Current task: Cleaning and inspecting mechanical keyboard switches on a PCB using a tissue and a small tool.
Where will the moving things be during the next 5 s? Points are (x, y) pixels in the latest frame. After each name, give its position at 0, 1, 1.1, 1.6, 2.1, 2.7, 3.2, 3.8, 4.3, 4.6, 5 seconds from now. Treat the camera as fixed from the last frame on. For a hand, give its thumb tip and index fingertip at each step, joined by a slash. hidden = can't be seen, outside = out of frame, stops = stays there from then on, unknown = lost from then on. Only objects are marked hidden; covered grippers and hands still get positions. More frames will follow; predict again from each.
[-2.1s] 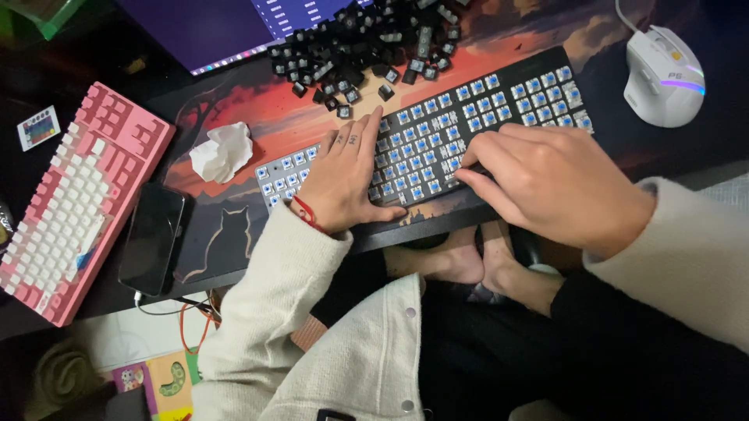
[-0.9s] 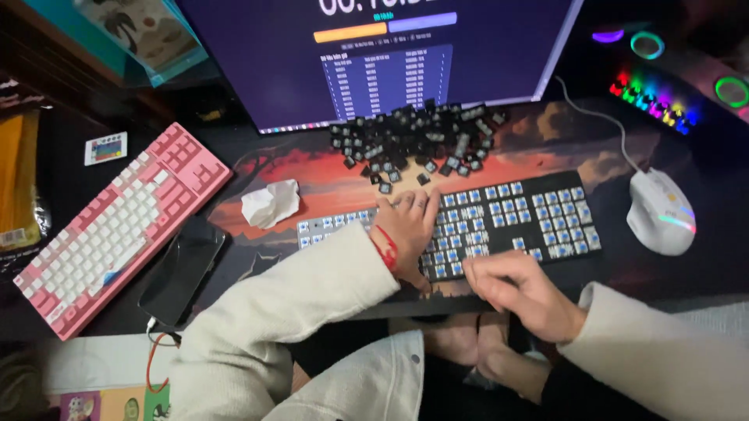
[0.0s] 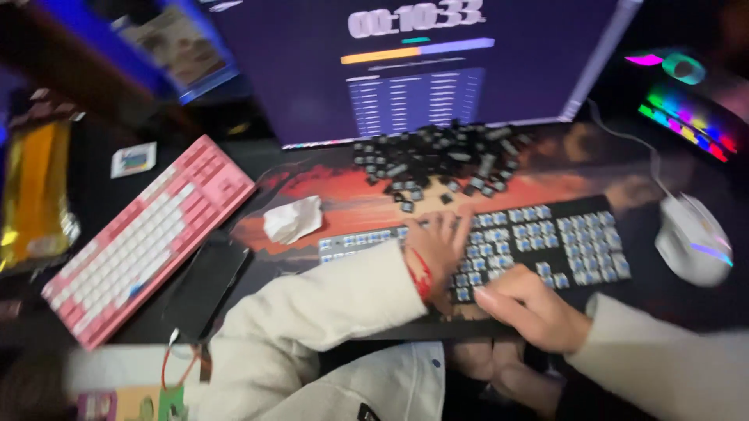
black-handled screwdriver: hidden (590, 320) (641, 294) (682, 236) (690, 244) (706, 238) (678, 250) (612, 256) (563, 262) (546, 266) (539, 269)
left hand: (460, 253)/(472, 211) (448, 305)/(463, 215) (444, 300)/(461, 219) (442, 299)/(458, 223) (438, 297)/(455, 223) (438, 298)/(460, 225) stops
right hand: (481, 292)/(517, 321) (548, 304)/(549, 311) (586, 267)/(587, 275) (649, 231)/(674, 228) (663, 233)/(679, 239) (674, 225)/(693, 221) (655, 243)/(665, 219) (631, 245)/(653, 229) (565, 273)/(573, 256) (547, 298)/(537, 276) (545, 307)/(558, 278)

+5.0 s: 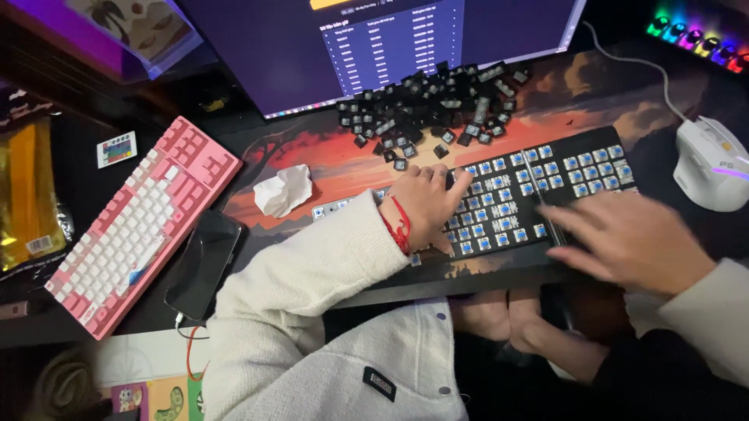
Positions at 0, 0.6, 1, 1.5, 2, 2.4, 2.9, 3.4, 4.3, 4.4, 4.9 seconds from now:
left hand: (447, 256)/(461, 176) (449, 258)/(458, 175) (445, 255)/(459, 171) (440, 240)/(458, 176) stops
right hand: (555, 250)/(566, 218) (688, 175)/(709, 131) (694, 168)/(711, 133) (701, 173)/(712, 140) (692, 181)/(702, 144) (689, 184)/(698, 144) (688, 181)/(693, 145) (688, 178)/(692, 146) (691, 173)/(695, 143) stops

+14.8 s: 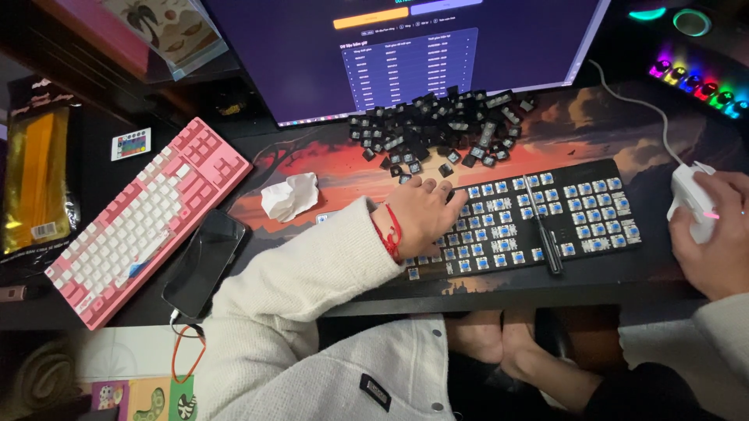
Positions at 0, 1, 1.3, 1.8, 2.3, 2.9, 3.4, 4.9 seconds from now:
white wired mouse: (696, 201) (680, 204) (679, 203) (679, 202) (688, 201) (693, 201) (694, 201) (680, 204)
right hand: (686, 210)/(698, 176) (670, 214)/(678, 184) (668, 212)/(676, 183) (670, 213)/(677, 182) (676, 213)/(684, 182) (683, 211)/(693, 182) (680, 214)/(695, 181) (673, 217)/(680, 182)

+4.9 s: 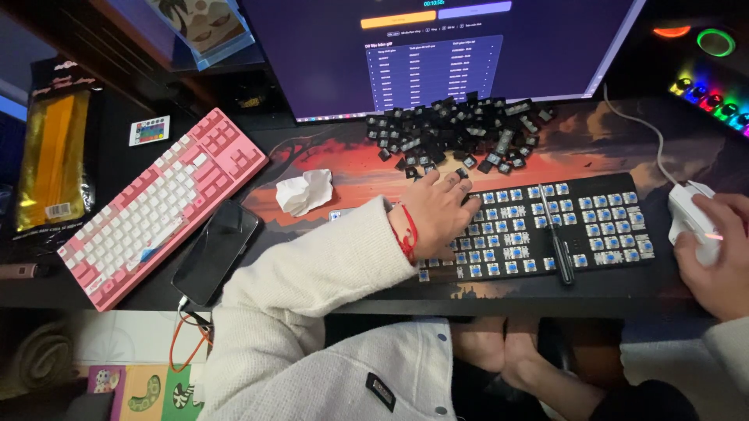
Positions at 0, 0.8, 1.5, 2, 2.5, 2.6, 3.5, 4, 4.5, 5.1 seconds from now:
white wired mouse: (696, 221) (705, 224) (706, 224) (704, 224) (706, 223) (706, 223) (709, 223) (715, 220) stops
right hand: (688, 234)/(698, 199) (696, 233)/(707, 195) (696, 236)/(705, 199) (695, 234)/(709, 193) (694, 236)/(702, 199) (694, 235)/(703, 197) (697, 233)/(710, 199) (702, 226)/(716, 196) (706, 228)/(722, 197) (707, 229)/(724, 198)

